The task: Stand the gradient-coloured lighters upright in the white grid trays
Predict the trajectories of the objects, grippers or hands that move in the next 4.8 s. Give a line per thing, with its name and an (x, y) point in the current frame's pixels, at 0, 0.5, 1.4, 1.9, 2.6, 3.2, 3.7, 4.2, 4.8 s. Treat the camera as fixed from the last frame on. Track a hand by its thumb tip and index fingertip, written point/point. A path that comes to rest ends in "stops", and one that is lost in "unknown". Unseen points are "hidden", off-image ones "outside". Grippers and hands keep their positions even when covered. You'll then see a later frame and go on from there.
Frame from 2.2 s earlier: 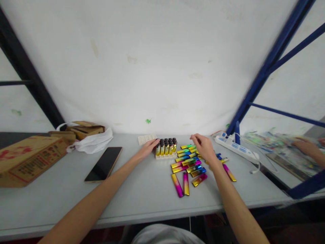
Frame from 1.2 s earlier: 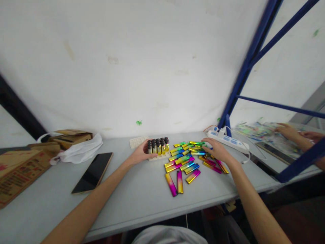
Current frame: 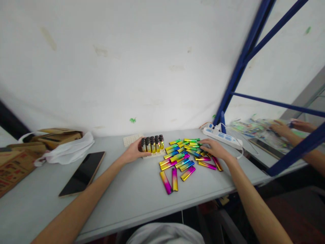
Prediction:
silver-gold gradient lighter: hidden hidden hidden hidden (212, 153) (212, 153) (211, 153) (211, 144) (163, 144)
right hand: (201, 146)/(198, 144) (188, 142)/(183, 139) (196, 145)/(192, 138) (197, 147)/(192, 141) (216, 138)/(212, 134) (226, 135)/(214, 133) (210, 153)/(210, 148) (210, 143)/(211, 137) (161, 138)/(165, 147)

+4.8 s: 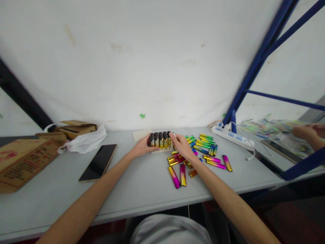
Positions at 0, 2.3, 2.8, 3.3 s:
left hand: (160, 149)/(157, 139) (154, 136)/(157, 135) stops
right hand: (170, 134)/(174, 143) (180, 140)/(179, 141) (184, 141)/(181, 139) (182, 138)/(181, 135)

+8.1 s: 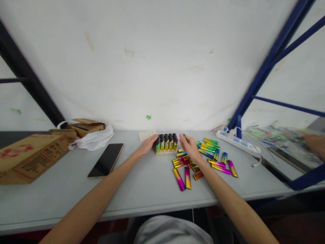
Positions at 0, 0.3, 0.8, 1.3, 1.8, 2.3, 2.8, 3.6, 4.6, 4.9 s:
green-gold gradient lighter: (185, 138) (183, 142) (175, 144) (163, 147) stops
green-gold gradient lighter: hidden hidden (185, 140) (185, 140) (185, 140) (185, 140) (186, 139) (177, 142) (171, 151) (169, 147)
right hand: (180, 135)/(183, 144) (178, 141)/(182, 148) (172, 142)/(175, 148) (164, 148)/(167, 149) (163, 149)/(167, 147) (183, 134)/(183, 138) (186, 140)/(188, 138) (178, 135)/(178, 142) (169, 145)/(174, 150) (169, 146)/(171, 148)

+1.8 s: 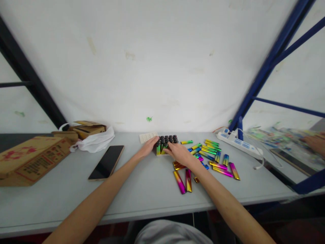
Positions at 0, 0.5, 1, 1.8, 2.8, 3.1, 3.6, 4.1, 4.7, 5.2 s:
green-gold gradient lighter: (186, 142) (186, 142) (187, 140) (178, 144) (172, 153) (170, 149) stops
green-gold gradient lighter: (196, 146) (196, 146) (196, 146) (196, 146) (196, 146) (196, 146) (196, 146) (196, 146) (195, 145) (191, 139)
right hand: (164, 151)/(168, 149) (184, 136)/(183, 140) (187, 141)/(189, 140) (179, 137)/(178, 143) (170, 147)/(175, 152) (170, 148)/(171, 149) (169, 148)/(171, 149) (167, 150)/(172, 152) (190, 144)/(198, 142) (189, 138)/(192, 131)

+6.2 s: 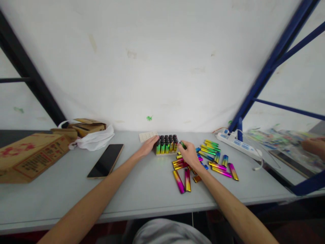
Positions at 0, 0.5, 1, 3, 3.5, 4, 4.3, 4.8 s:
green-gold gradient lighter: (183, 145) (177, 146) (173, 148) stops
green-gold gradient lighter: (206, 150) (206, 150) (206, 150) (199, 135) (185, 143) (185, 144) (186, 145) (180, 143)
right hand: (178, 143)/(182, 150) (175, 145)/(178, 150) (173, 147)/(175, 151) (198, 136)/(199, 135) (185, 137)/(181, 144) unknown

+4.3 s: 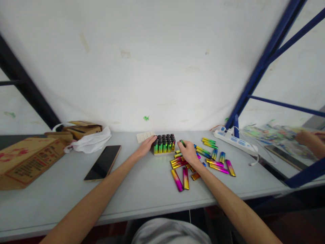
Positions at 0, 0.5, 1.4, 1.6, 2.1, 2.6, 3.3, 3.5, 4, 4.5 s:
white grid tray with upright lighters: (164, 152) (164, 152) (164, 152) (165, 152) (164, 151) (168, 142) stops
empty white grid tray: (145, 136) (145, 136) (145, 136) (145, 136) (145, 136) (145, 136) (151, 154) (160, 155) (168, 150) (168, 150)
green-gold gradient lighter: (156, 148) (156, 148) (156, 148) (157, 148) (156, 147) (161, 138) stops
green-gold gradient lighter: (160, 148) (160, 148) (160, 148) (161, 148) (160, 147) (164, 138) stops
green-gold gradient lighter: (165, 147) (165, 147) (165, 147) (165, 148) (165, 146) (169, 138) stops
green-gold gradient lighter: (169, 146) (169, 146) (169, 146) (169, 147) (169, 146) (172, 138) stops
green-gold gradient lighter: (183, 144) (177, 142) (174, 147) (174, 147) (173, 146) (176, 138) stops
blue-gold gradient lighter: (181, 151) (181, 151) (181, 151) (181, 151) (181, 151) (181, 151) (182, 150) (183, 145) (188, 140) (185, 139)
left hand: (157, 137)/(159, 136) (157, 137)/(159, 136) (159, 144)/(157, 131) (161, 156)/(157, 131) (161, 155)/(156, 131) (167, 146)/(160, 126) (144, 160)/(147, 153) (153, 164)/(155, 152) (164, 158)/(164, 145) (162, 160)/(159, 148)
right hand: (178, 141)/(182, 149) (176, 141)/(177, 143) (176, 144)/(177, 146) (175, 145)/(176, 147) (173, 146)/(174, 147) (182, 139)/(183, 144) (181, 150)/(178, 151) (181, 145)/(179, 146) (184, 136)/(184, 143) (182, 138)/(179, 140)

